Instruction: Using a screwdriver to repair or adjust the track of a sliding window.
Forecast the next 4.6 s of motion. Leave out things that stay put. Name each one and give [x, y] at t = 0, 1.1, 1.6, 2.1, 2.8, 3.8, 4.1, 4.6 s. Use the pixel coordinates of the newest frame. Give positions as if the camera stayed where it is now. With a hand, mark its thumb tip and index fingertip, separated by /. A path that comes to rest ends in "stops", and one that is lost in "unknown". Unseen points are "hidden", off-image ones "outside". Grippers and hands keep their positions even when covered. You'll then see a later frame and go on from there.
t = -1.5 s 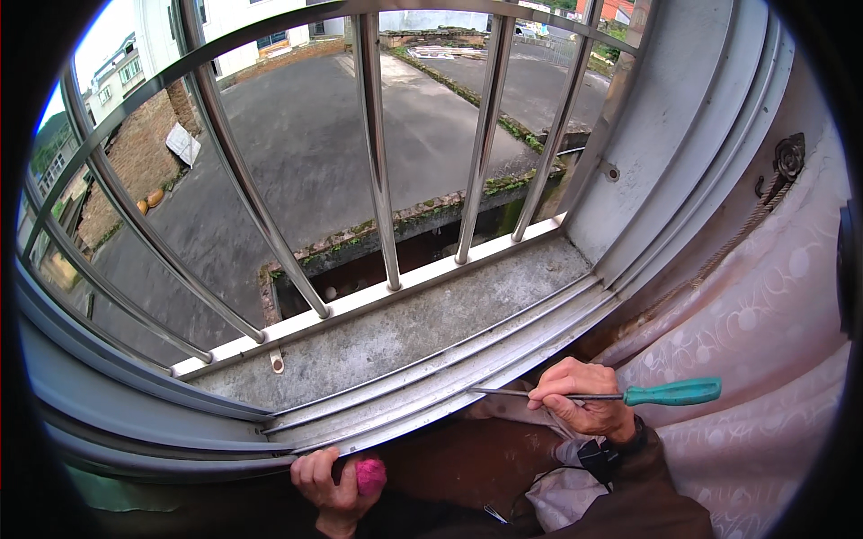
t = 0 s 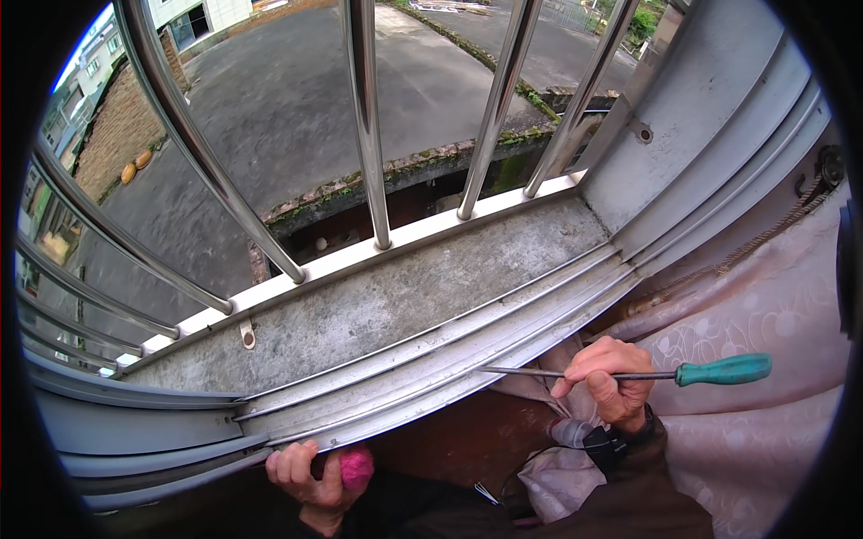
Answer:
screwdriver with teal handle: [674, 375] [697, 278] [657, 306] [671, 314] [695, 303] [674, 202] [669, 204] [690, 226]
right hand: [590, 366]/[574, 369] [656, 250]/[647, 255] [632, 264]/[632, 261] [642, 272]/[638, 265] [654, 266]/[644, 262] [628, 213]/[628, 226] [617, 220]/[616, 231] [634, 228]/[624, 240]

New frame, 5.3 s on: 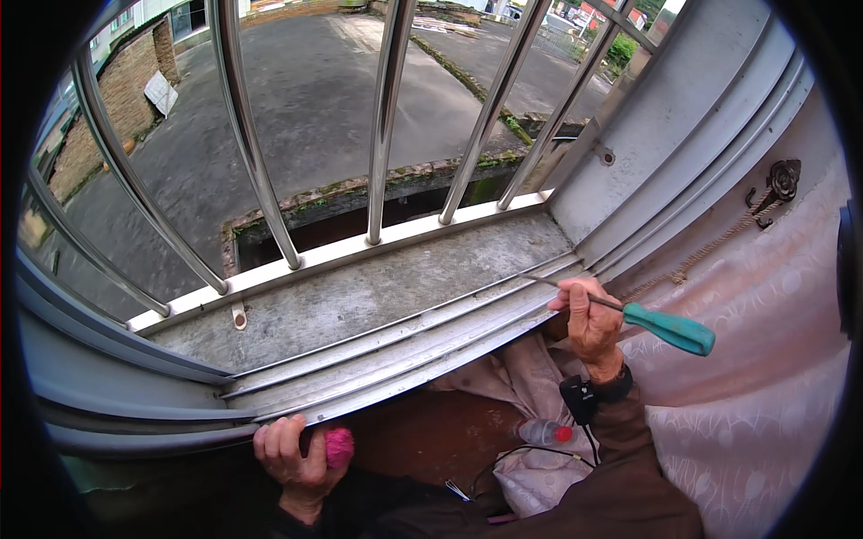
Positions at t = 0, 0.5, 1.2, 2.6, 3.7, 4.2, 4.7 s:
screwdriver with teal handle: [628, 314] [648, 245] [640, 212] [641, 245] [598, 265] [584, 283] [595, 297]
right hand: [576, 284]/[563, 283] [606, 241]/[595, 253] [605, 220]/[593, 237] [603, 244]/[581, 258] [544, 264]/[524, 281] [517, 284]/[501, 295] [528, 293]/[514, 303]

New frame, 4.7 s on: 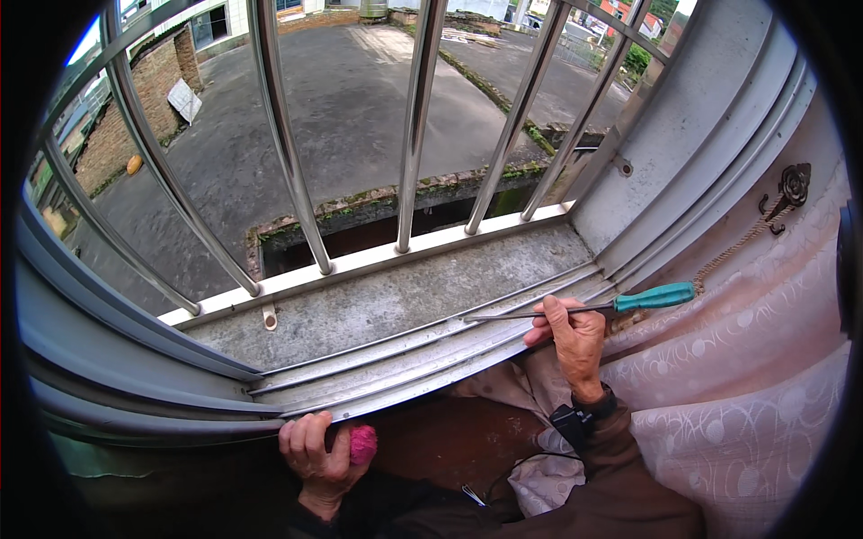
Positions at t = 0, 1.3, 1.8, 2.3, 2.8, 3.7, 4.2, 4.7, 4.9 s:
screwdriver with teal handle: [612, 305] [641, 335] [656, 266] [612, 264] [665, 251] [652, 246] [640, 246] [636, 251] [650, 250]
right hand: [549, 300]/[536, 311] [595, 303]/[583, 307] [615, 260]/[595, 276] [567, 266]/[547, 286] [626, 247]/[609, 265] [611, 248]/[590, 267] [600, 248]/[580, 268] [595, 254]/[574, 273] [614, 251]/[594, 270]

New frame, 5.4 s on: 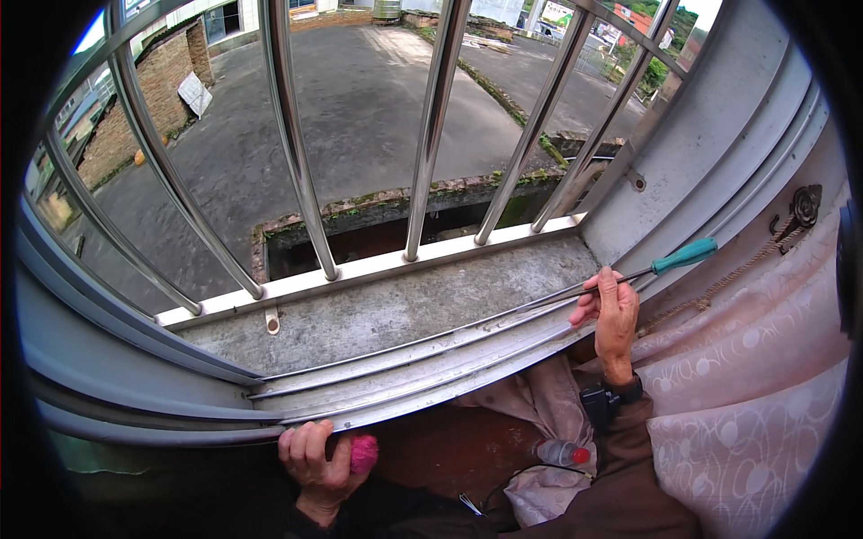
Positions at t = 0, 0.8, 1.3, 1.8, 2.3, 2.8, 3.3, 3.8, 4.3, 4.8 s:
screwdriver with teal handle: [647, 269] [638, 277] [633, 281] [628, 287] [645, 300] [627, 286] [617, 293] [610, 300] [616, 296] [606, 293]
right hand: [608, 268]/[586, 287] [593, 279]/[572, 297] [586, 281]/[564, 299] [580, 284]/[558, 301] [598, 289]/[576, 306] [581, 283]/[561, 301] [562, 293]/[543, 310] [552, 300]/[535, 315] stops

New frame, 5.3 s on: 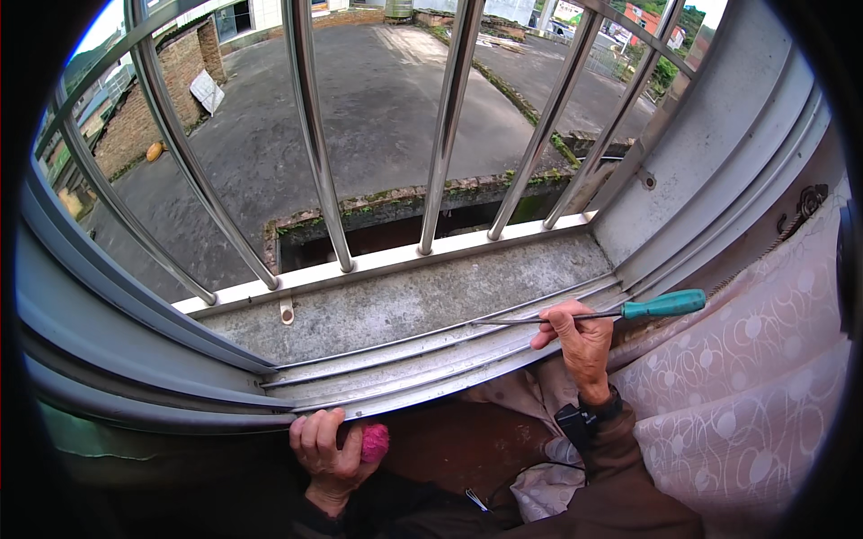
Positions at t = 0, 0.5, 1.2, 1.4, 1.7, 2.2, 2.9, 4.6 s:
screwdriver with teal handle: [618, 311] [619, 328] [618, 362] [609, 358] [602, 377] [609, 379] [613, 379] [411, 414]
left hand: [379, 433]/[357, 431] [380, 432]/[357, 431] [378, 432]/[355, 432] [373, 433]/[352, 434] [374, 433]/[351, 435] [379, 436]/[356, 434] [383, 439]/[363, 434] [383, 430]/[371, 419]
right hand: [553, 311]/[545, 317] [549, 322]/[544, 327] [540, 347]/[541, 346] [536, 341]/[534, 342] [522, 357]/[527, 347] [529, 362]/[529, 354] [531, 358]/[531, 354] [332, 402]/[323, 388]

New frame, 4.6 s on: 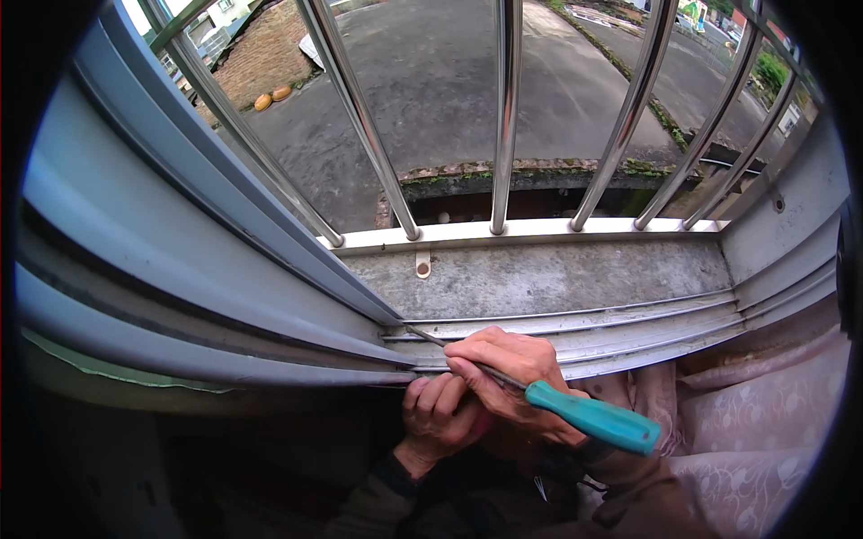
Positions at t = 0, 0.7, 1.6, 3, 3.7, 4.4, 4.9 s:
screwdriver with teal handle: [537, 393] [612, 341] [681, 407] [704, 408] [686, 427] [723, 353] [732, 362]
left hand: [490, 403]/[481, 390] [492, 404]/[481, 393] [487, 405]/[471, 397] [482, 406]/[462, 402] [482, 406]/[462, 402] [478, 410]/[460, 404] [474, 416]/[462, 413]
right hand: [458, 368]/[453, 353] [520, 336]/[516, 330] [609, 366]/[609, 358] [644, 367]/[646, 354] [632, 381]/[634, 367] [653, 340]/[646, 332] [662, 340]/[657, 337]

